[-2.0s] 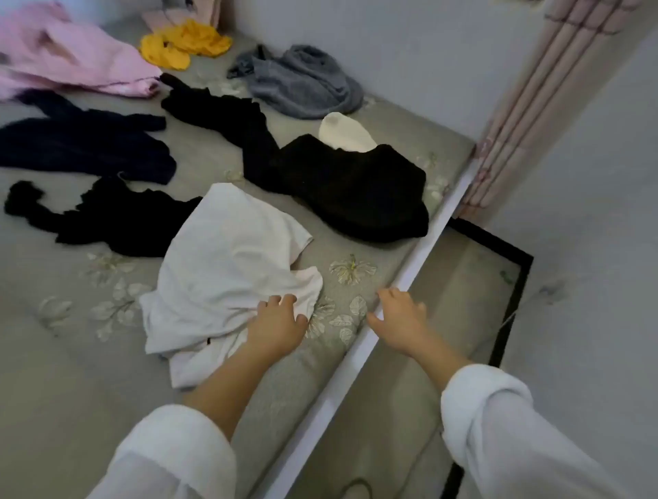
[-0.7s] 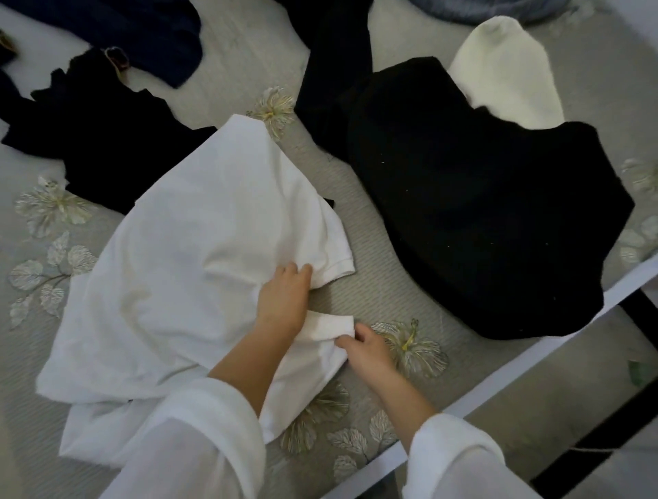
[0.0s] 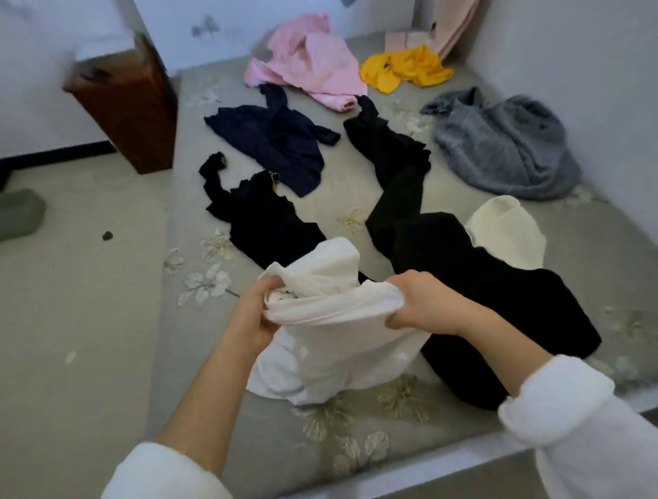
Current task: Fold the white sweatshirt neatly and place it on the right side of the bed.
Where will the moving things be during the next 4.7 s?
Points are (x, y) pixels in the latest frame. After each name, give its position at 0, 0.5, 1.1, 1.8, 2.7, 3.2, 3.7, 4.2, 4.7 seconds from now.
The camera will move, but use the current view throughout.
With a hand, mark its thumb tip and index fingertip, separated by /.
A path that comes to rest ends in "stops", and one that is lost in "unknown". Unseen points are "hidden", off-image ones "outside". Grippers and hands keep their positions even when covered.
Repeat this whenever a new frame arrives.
white sweatshirt: (329, 334) (357, 315) (271, 261) (243, 256) (290, 330) (283, 320) (277, 313) (246, 326) (206, 344)
left hand: (285, 280)/(291, 281) (189, 259)/(206, 249) (33, 71)/(68, 75) (94, 328)/(123, 311) (235, 454)/(227, 460) (240, 343)/(231, 330) (214, 314)/(211, 308) unknown
right hand: (385, 323)/(391, 312) (415, 189)/(408, 186) (400, 108)/(381, 118) (366, 257)/(351, 237) (344, 414)/(336, 395) (280, 341)/(277, 317) (266, 330)/(264, 310) (224, 337)/(225, 316) (186, 361)/(186, 354)

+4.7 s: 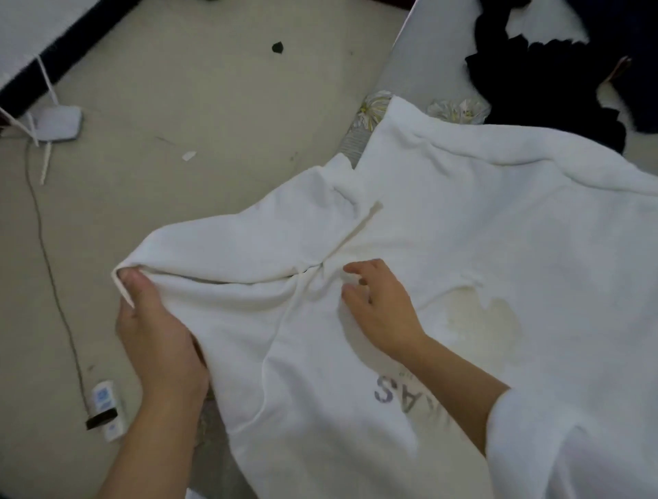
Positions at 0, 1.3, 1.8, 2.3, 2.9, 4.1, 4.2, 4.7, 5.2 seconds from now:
white sweatshirt: (447, 319) (485, 336) (482, 338) (490, 338) (483, 335) (534, 363) (520, 361) (463, 334) (472, 327)
left hand: (117, 262)/(167, 252) (291, 387)/(303, 325) (311, 344)/(255, 302) (270, 396)/(250, 421) (515, 461)/(504, 408) outside outside (532, 447)/(537, 431) (538, 266)/(536, 239)
right hand: (343, 283)/(342, 268) (555, 311)/(582, 277) (530, 323)/(555, 327) (455, 378)/(460, 391) outside outside outside (560, 427)/(562, 372) (567, 423)/(568, 369)

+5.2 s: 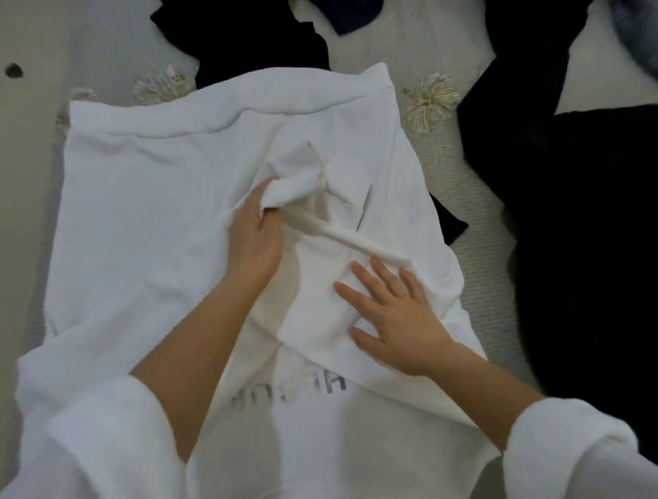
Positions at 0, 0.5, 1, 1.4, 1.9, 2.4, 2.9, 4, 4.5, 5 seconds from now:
white sweatshirt: (267, 283) (264, 282) (263, 284) (263, 280) (263, 280) (263, 280) (276, 333) (274, 350) (272, 318) (272, 318)
left hand: (264, 207)/(260, 180) (157, 189)/(172, 188) (201, 221)/(171, 182) (281, 324)/(281, 282) outside/(311, 441) outside outside (93, 255)/(78, 266) (196, 293)/(184, 259) (215, 375)/(188, 336)
right hand: (350, 324)/(337, 279) (355, 253)/(362, 240) (339, 279)/(361, 236) (369, 338)/(382, 292) (392, 483)/(385, 418) outside/(383, 489) outside (384, 190)/(407, 201) (332, 256)/(333, 214) (381, 307)/(379, 274)

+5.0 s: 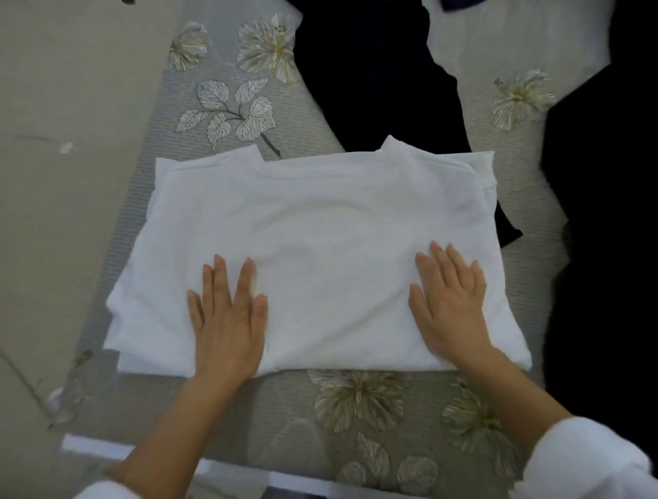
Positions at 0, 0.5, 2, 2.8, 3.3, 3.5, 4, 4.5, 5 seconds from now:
white sweatshirt: (324, 262) (325, 266) (250, 297) (220, 284) (221, 279) (223, 278) (257, 334) (242, 344) (256, 331)
left hand: (260, 297)/(244, 259) (167, 359)/(187, 352) (278, 274)/(307, 269) (175, 251)/(182, 250) (141, 285)/(120, 269) (114, 333)/(121, 321) (132, 297)/(127, 273) (109, 330)/(114, 335) (166, 336)/(130, 314)
right hand: (416, 283)/(422, 253) (453, 338)/(440, 355) (343, 278)/(341, 274) (254, 288)/(248, 265) (275, 271)/(308, 235) (296, 267)/(338, 238) (323, 408)/(342, 440) (274, 211)/(274, 202) (251, 272)/(235, 242)

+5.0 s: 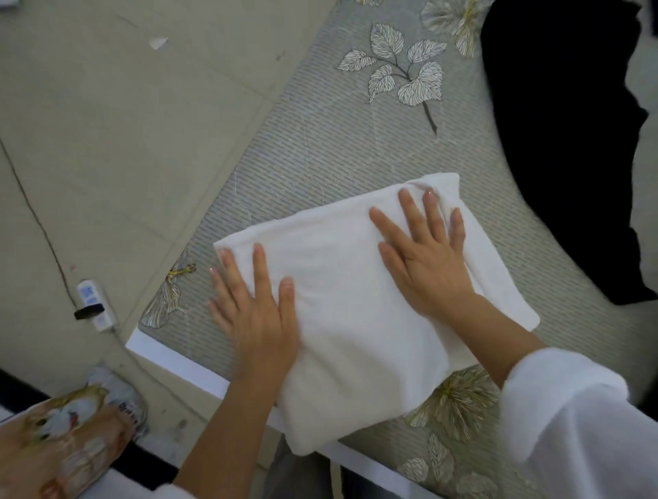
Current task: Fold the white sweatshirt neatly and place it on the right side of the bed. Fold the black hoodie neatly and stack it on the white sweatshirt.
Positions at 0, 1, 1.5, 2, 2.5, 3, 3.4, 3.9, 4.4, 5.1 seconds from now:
white sweatshirt: (370, 303) (366, 332) outside outside outside outside outside outside stops
left hand: (287, 279)/(255, 244) (273, 339)/(271, 327) (452, 408)/(453, 386) outside outside outside outside outside outside outside
right hand: (384, 244)/(376, 207) (450, 317)/(457, 302) outside outside outside outside outside outside outside outside

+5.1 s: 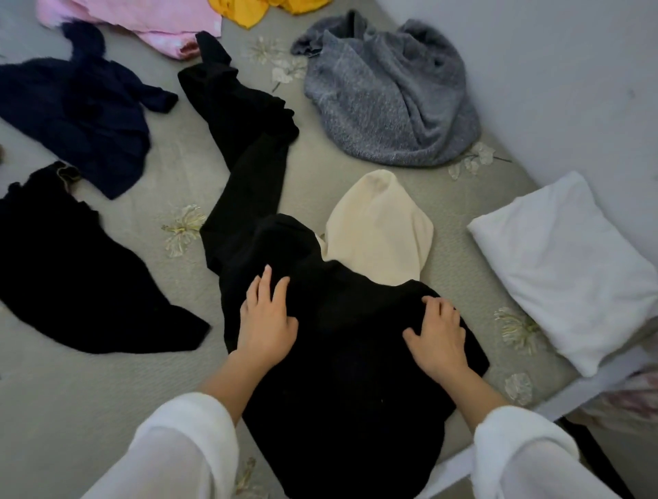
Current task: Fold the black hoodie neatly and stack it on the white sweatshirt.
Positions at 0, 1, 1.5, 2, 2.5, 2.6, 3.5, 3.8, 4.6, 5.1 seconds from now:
black hoodie with cream hood: (344, 350) (318, 392) outside (14, 129) (100, 215) (174, 271) (269, 340) (270, 328) (265, 324) (265, 324)
left hand: (290, 311)/(283, 272) (162, 322)/(168, 330) outside unknown
right hand: (407, 325)/(426, 295) (426, 275)/(448, 311) (581, 340)/(545, 268) outside (425, 159)/(398, 108) (420, 229)/(404, 193) (364, 378)/(366, 356) (366, 399)/(371, 406) (314, 347)/(309, 316) (328, 336)/(315, 313)

